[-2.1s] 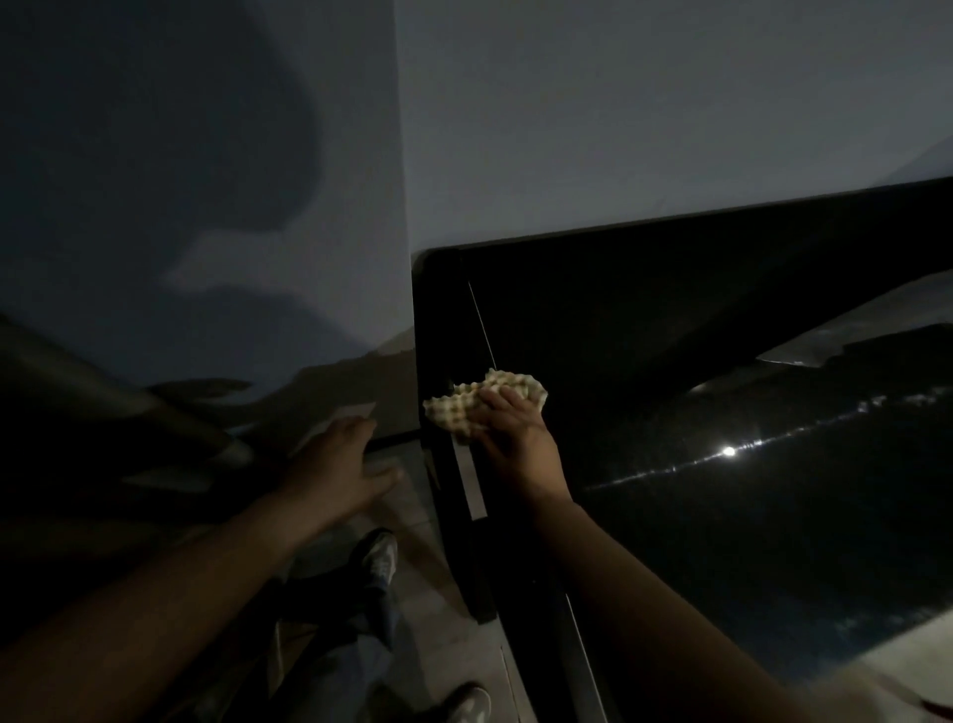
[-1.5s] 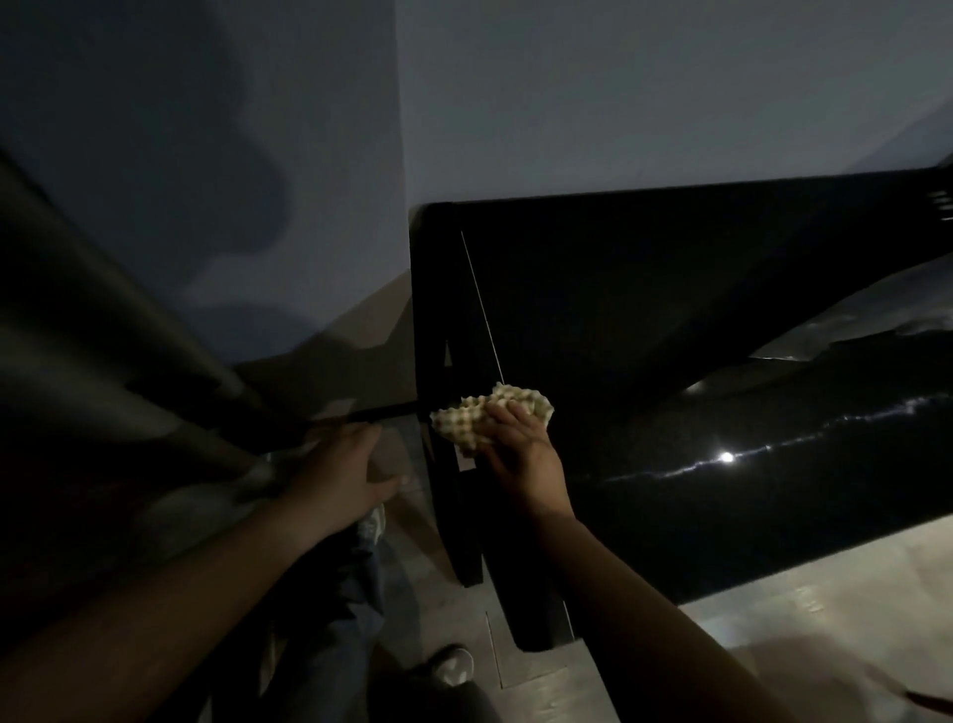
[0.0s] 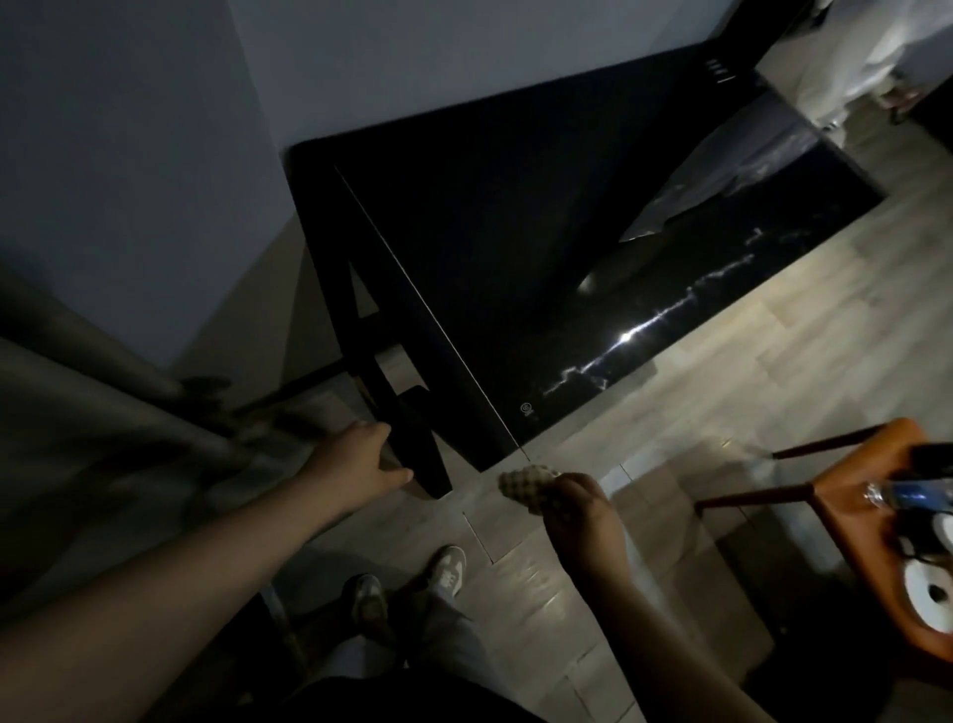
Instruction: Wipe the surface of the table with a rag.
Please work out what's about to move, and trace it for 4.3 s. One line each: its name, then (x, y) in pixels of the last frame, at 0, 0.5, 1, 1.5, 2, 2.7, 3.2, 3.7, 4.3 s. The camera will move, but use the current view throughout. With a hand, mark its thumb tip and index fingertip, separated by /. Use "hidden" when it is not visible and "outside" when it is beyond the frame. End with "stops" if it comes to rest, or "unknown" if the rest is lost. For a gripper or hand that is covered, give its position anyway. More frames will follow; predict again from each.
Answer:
yellow checkered rag: (532, 486) (638, 459) outside outside outside outside outside outside outside
left hand: (414, 464)/(388, 418) (520, 475)/(497, 438) (828, 470)/(798, 433) outside/(942, 346) outside outside outside outside outside/(928, 60)
right hand: (545, 509)/(542, 488) (652, 487)/(661, 461) outside outside outside outside outside outside outside

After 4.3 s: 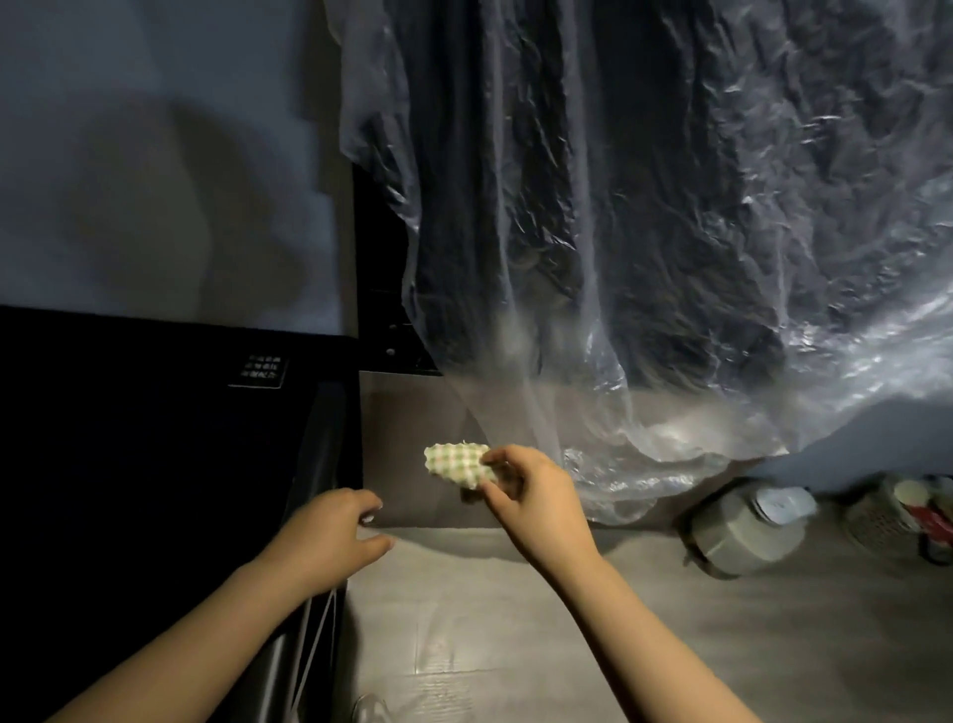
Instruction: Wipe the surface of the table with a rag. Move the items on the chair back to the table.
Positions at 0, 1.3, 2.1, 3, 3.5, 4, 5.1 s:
yellow checkered rag: (463, 465) (402, 334) stops
left hand: (396, 534)/(386, 502) (379, 408)/(360, 391) (372, 465)/(349, 454) outside outside outside outside
right hand: (480, 480)/(482, 460) (413, 348)/(396, 334) (432, 429)/(417, 411) (353, 636)/(309, 628) outside outside outside

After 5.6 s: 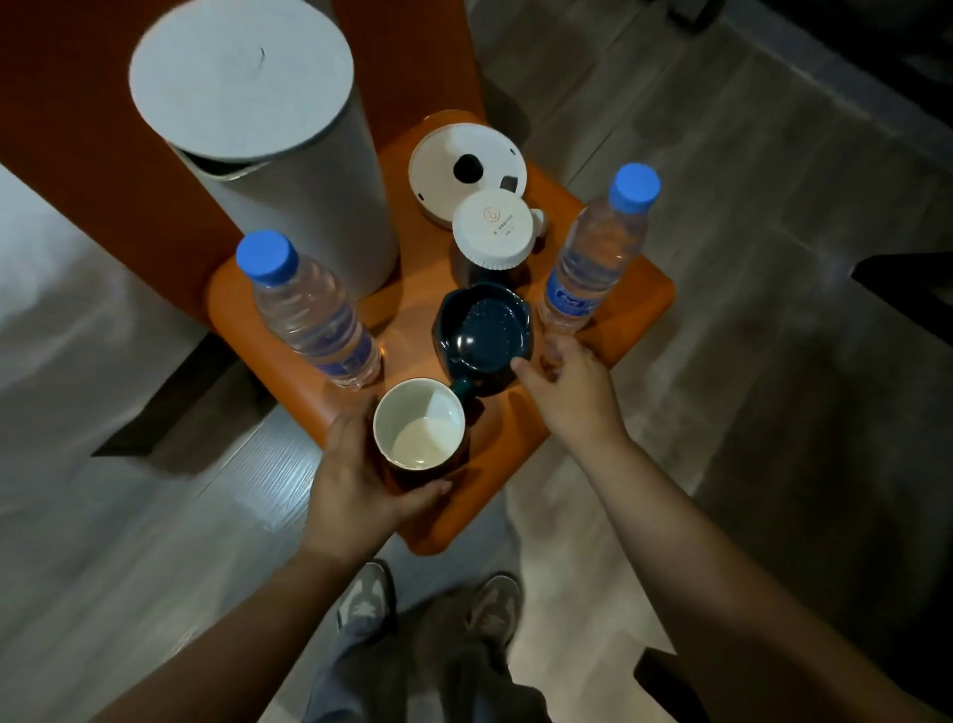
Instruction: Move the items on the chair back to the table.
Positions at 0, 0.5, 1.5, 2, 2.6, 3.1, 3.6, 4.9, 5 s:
green mug with white interior: (420, 429) (420, 427) (422, 462) (688, 610) hidden hidden hidden hidden hidden
dark teal ashtray: (484, 335) (482, 334) (537, 406) (826, 619) hidden hidden hidden hidden hidden
left hand: (454, 486)/(390, 391) (457, 466)/(405, 385) (451, 517)/(420, 412) outside/(728, 524) unknown
right hand: (512, 356)/(534, 336) (511, 337)/(517, 336) (561, 424)/(565, 430) (907, 708)/(877, 697) unknown

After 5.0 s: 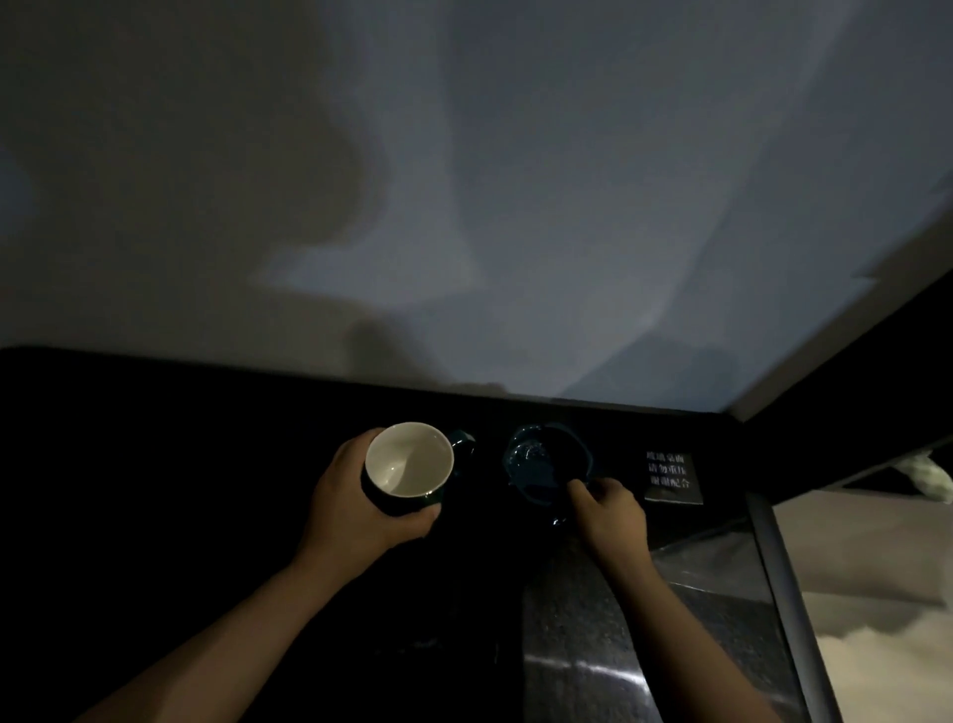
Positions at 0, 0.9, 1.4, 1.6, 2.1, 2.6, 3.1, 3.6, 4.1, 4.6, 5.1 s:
green mug with white interior: (408, 467) (404, 423) (395, 422) (395, 422) (398, 433) (396, 454) (419, 436) (423, 402) stops
dark teal ashtray: (548, 467) (515, 416) (506, 414) stops
left hand: (435, 513)/(399, 434) (423, 457)/(397, 393) (412, 455)/(387, 393) (412, 456)/(387, 392) (411, 472)/(393, 403) (398, 502)/(395, 413) (378, 482)/(370, 440) (338, 478)/(340, 452) (328, 472)/(332, 447) (325, 470)/(328, 443) (305, 506)/(314, 472)
right hand: (572, 481)/(575, 500) (536, 434)/(533, 451) (528, 433)/(524, 446) (526, 426)/(529, 439) (479, 439)/(478, 405) (452, 455)/(444, 442) (444, 470)/(446, 479) (430, 431)/(432, 448) (425, 425)/(425, 443) (421, 441)/(431, 436) (405, 506)/(421, 488)

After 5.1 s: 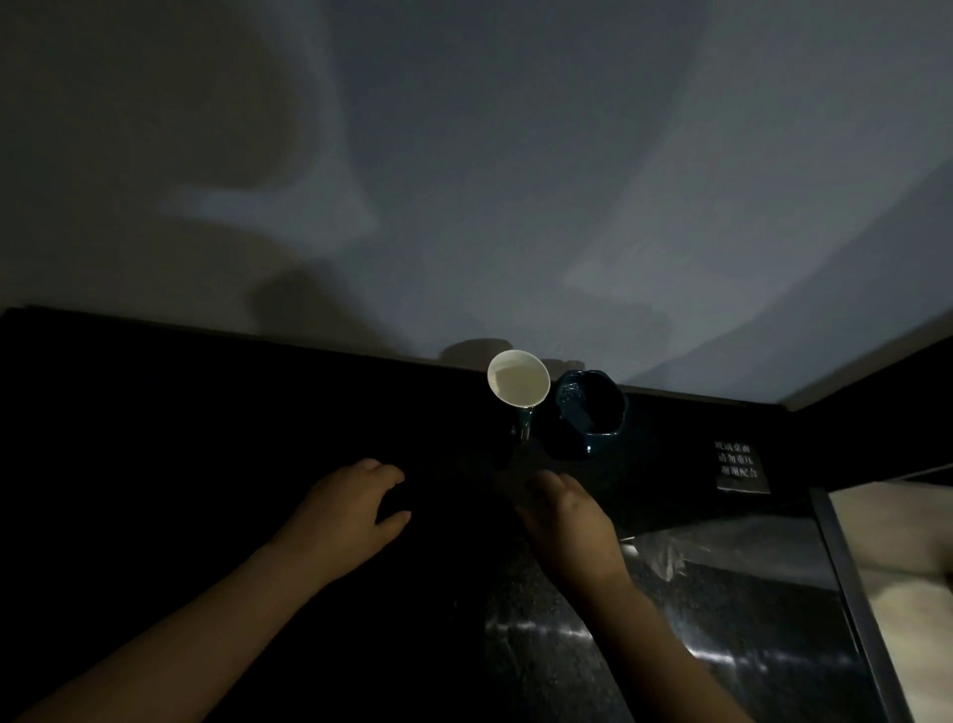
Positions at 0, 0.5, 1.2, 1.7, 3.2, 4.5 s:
left hand: (419, 502)/(415, 464) (474, 601)/(480, 551) outside outside unknown
right hand: (514, 501)/(524, 482) (557, 626)/(568, 595) outside outside unknown

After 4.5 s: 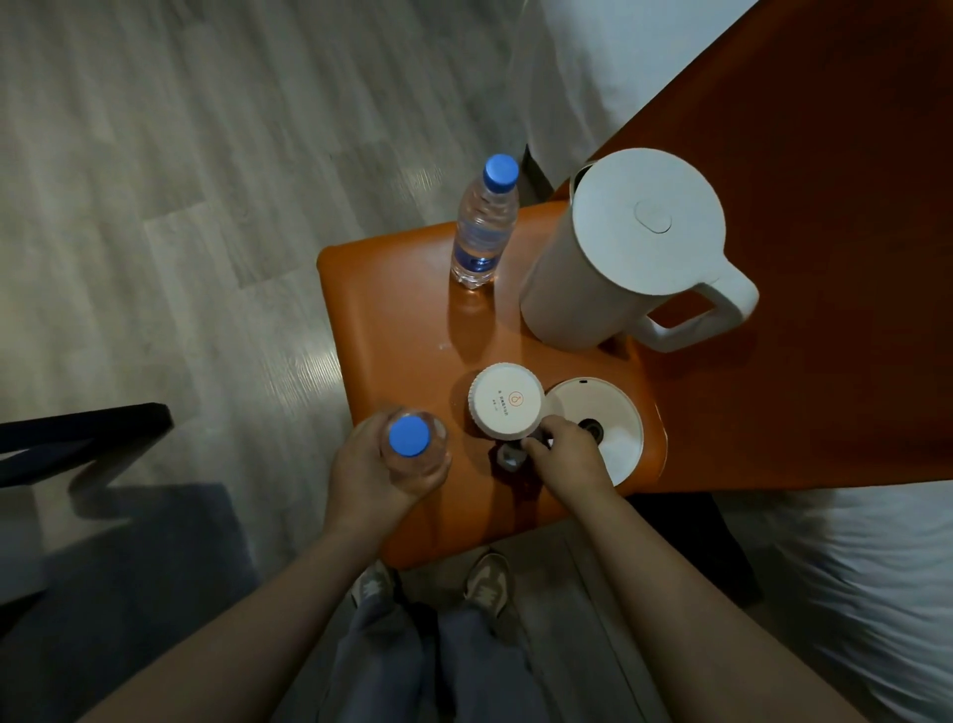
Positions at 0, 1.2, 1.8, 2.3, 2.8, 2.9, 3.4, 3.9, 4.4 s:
mug with white paper lid: (505, 402) (157, 530) hidden hidden hidden hidden hidden hidden hidden
water bottle with blue cap: (412, 444) outside hidden hidden hidden hidden hidden hidden hidden
left hand: (450, 456)/(421, 421) outside unknown
right hand: (524, 437)/(529, 439) (245, 602)/(237, 634) unknown

